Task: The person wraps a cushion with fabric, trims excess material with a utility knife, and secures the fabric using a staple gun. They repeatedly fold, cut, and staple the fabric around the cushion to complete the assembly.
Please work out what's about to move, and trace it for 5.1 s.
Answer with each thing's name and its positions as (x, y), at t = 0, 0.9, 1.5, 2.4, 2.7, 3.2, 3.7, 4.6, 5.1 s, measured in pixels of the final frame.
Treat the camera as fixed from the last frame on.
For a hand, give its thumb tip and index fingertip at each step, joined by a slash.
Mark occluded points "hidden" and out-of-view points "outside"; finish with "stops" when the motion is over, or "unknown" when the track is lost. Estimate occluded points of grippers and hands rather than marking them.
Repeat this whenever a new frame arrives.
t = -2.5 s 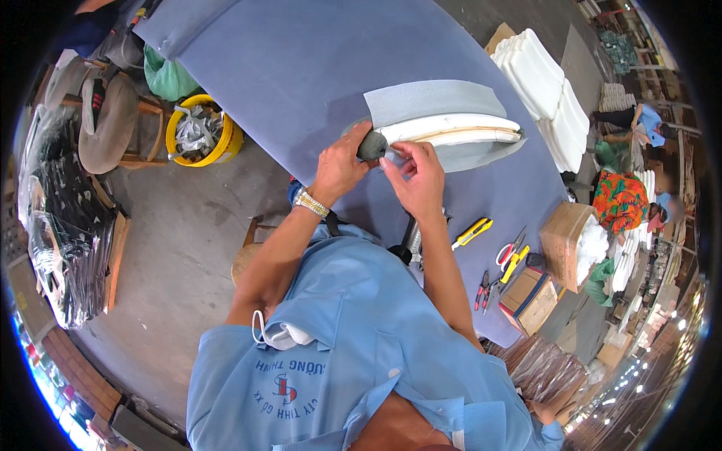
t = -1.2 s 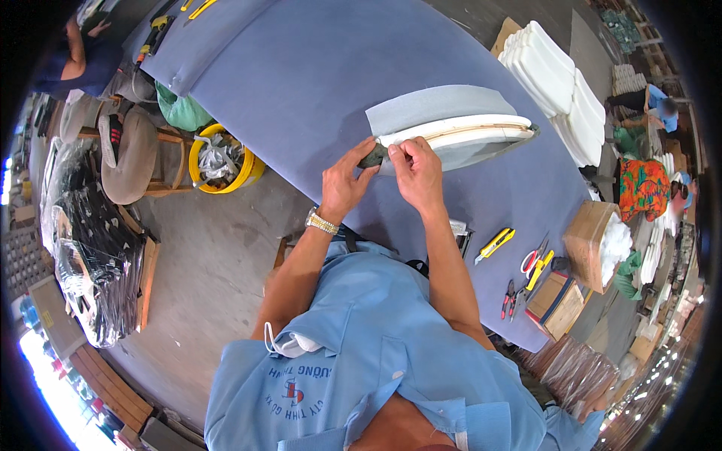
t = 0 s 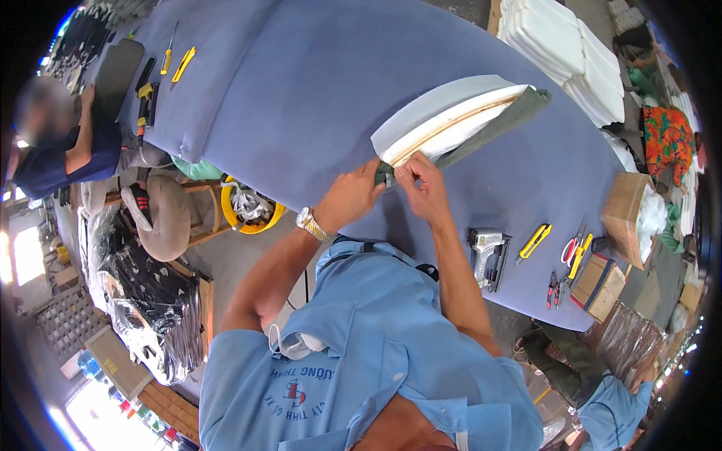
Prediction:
cushion with dark green fabric cover: (453, 122) (462, 140) (468, 131) (458, 129) (460, 132) (461, 135) (474, 148) (473, 160) (473, 166)
silver pneumatic staple gun: (486, 253) (486, 253) (486, 253) (489, 227) (475, 233) (449, 237) (449, 251) (436, 238) (430, 248)
left hand: (380, 188)/(378, 161) (399, 187)/(398, 178) (389, 171)/(384, 160) (393, 172)/(383, 159) (394, 176)/(383, 161) (393, 178)/(385, 166) (405, 201)/(399, 183) (413, 222)/(406, 174) (406, 229)/(404, 178)
right hand: (397, 170)/(405, 179) (412, 190)/(411, 201) (398, 174)/(397, 177) (474, 237)/(489, 231) (452, 233)/(467, 231) (426, 243)/(445, 230) (425, 259)/(439, 250) (428, 258)/(437, 230) (422, 268)/(430, 234)

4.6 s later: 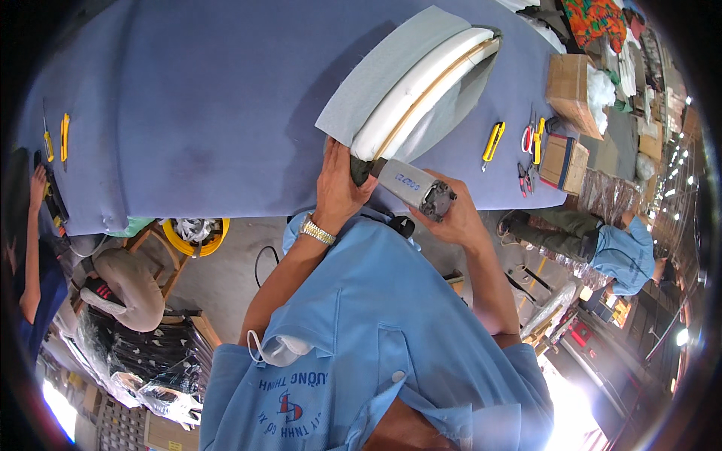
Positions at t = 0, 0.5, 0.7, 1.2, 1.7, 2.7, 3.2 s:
cushion with dark green fabric cover: (417, 90) (418, 96) (411, 89) (412, 81) (414, 87) (384, 57) (378, 166)
silver pneumatic staple gun: (413, 187) (407, 196) (404, 190) (404, 192) (393, 200) (436, 149) (434, 152)
left hand: (377, 176)/(349, 130) (370, 184)/(348, 135) (367, 176)/(345, 130) (369, 163)/(347, 124) (370, 165)/(348, 133) (352, 144)/(330, 130) (300, 193)/(401, 119)
right hand: (413, 210)/(410, 179) (408, 220)/(402, 184) (397, 208)/(396, 181) (398, 208)/(398, 186) (388, 225)/(385, 187) (425, 172)/(438, 151) (418, 169)/(432, 153)

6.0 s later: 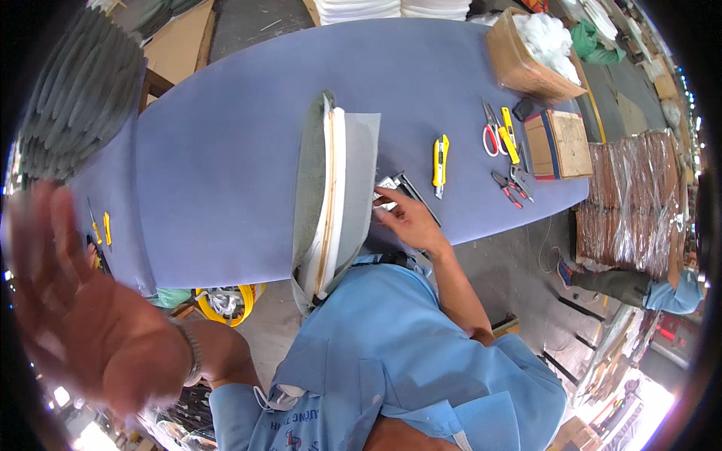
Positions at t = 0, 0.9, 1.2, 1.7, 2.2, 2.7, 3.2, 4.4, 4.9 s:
cushion with dark green fabric cover: (334, 203) (339, 200) (326, 203) (320, 200) (310, 198) (298, 211) (307, 212) (303, 214) (304, 216)
yellow utility knife: (440, 163) (459, 160) (419, 213) (371, 259) (405, 202) (385, 148) (364, 138) (335, 140) (335, 146)
left hand: (115, 321)/(28, 252) (304, 307)/(311, 286) (282, 298)/(293, 287) (280, 287)/(285, 280) (265, 282)/(267, 261) (311, 110)/(305, 96) (315, 115)/(312, 114) (306, 118)/(305, 118) (305, 118)/(303, 118)
right hand: (380, 213)/(378, 187) (466, 148)/(458, 149) (446, 198)/(419, 184) (375, 252)/(377, 231) (408, 186)/(392, 178) (355, 134)/(371, 121) (337, 126)/(354, 113) (317, 132)/(329, 117) (316, 138)/(327, 122)

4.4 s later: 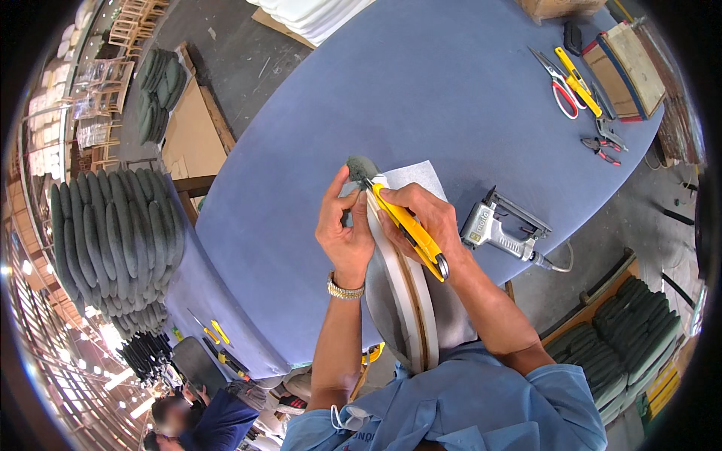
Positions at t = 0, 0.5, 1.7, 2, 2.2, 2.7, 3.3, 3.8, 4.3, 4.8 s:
yellow utility knife: (411, 231) (413, 235) (425, 211) (422, 214) (419, 213) (418, 211) (421, 206) (416, 214) stops
left hand: (361, 195)/(359, 196) (359, 195)/(357, 197) (365, 206)/(364, 208) (363, 210)/(361, 212) (357, 209)/(352, 210) (355, 208)/(347, 210) (352, 208)/(343, 209) (353, 207)/(345, 209) (354, 207)/(345, 209) (349, 205)/(339, 208)
right hand: (382, 214)/(387, 195) (385, 220)/(389, 202) (390, 201)/(394, 176) (389, 204)/(390, 181) (387, 204)/(387, 182) (384, 204)/(385, 179) (385, 203)/(387, 177) (383, 205)/(383, 183) stops

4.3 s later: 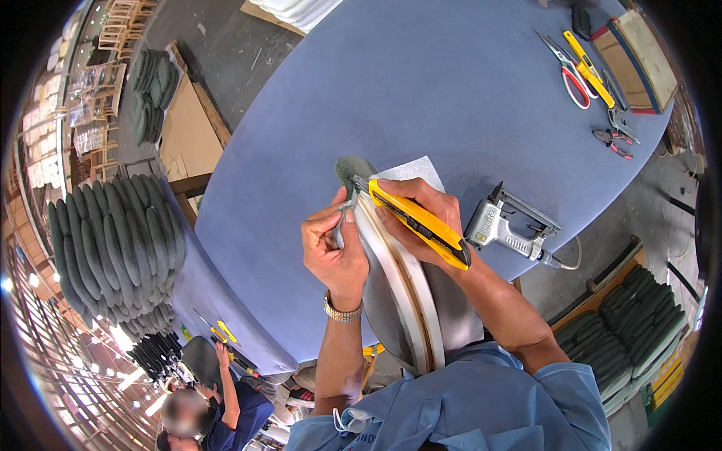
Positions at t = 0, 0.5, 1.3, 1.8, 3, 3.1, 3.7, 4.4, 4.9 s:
cushion with dark green fabric cover: (407, 282) (406, 281) (401, 278) (399, 276) (402, 282) (402, 281) (399, 269) (392, 290) (428, 266)
yellow utility knife: (419, 222) (414, 223) (415, 227) (407, 227) (403, 234) (403, 234) (461, 203) (478, 152) (478, 152)
left hand: (350, 214)/(340, 217) (345, 211)/(333, 216) (322, 209)/(316, 210) (323, 209)/(317, 210) (324, 210)/(320, 213) (322, 210)/(319, 212) (332, 219)/(319, 220) (338, 259)/(330, 252) (385, 348)/(383, 347)
right hand: (380, 211)/(384, 186) (377, 212)/(384, 190) (377, 211)/(382, 187) (370, 211)/(373, 186) (368, 217)/(375, 200) (369, 217)/(375, 198) (421, 185)/(435, 164) (378, 246)/(361, 220) (403, 238)/(390, 222)

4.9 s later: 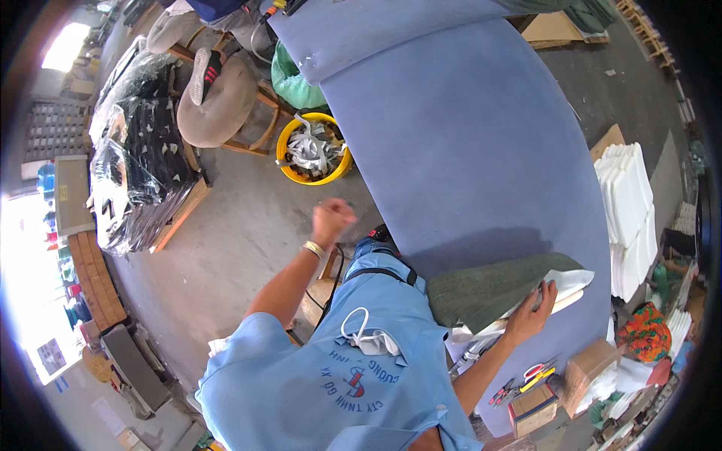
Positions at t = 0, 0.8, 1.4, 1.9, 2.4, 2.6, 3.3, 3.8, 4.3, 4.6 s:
cushion with dark green fabric cover: (502, 293) (512, 290) (531, 290) (536, 292) (532, 296) (528, 299) (528, 297) (523, 302) (517, 296) (514, 287)
left hand: (345, 211)/(343, 207) (569, 284)/(589, 250) (569, 268)/(575, 253) (570, 260)/(577, 256) (567, 270)/(572, 263) (566, 271)/(573, 260) (563, 271)/(569, 258) (562, 270)/(567, 262) (565, 271)/(566, 261) (567, 268)/(565, 256)
right hand: (536, 287)/(544, 280) (543, 289)/(553, 284) (577, 259)/(577, 250) (577, 262)/(576, 253) (575, 272)/(575, 263) (576, 274)/(576, 265) (576, 268)/(575, 261) (573, 272)/(574, 266) (574, 272)/(575, 265) (577, 268)/(577, 261)

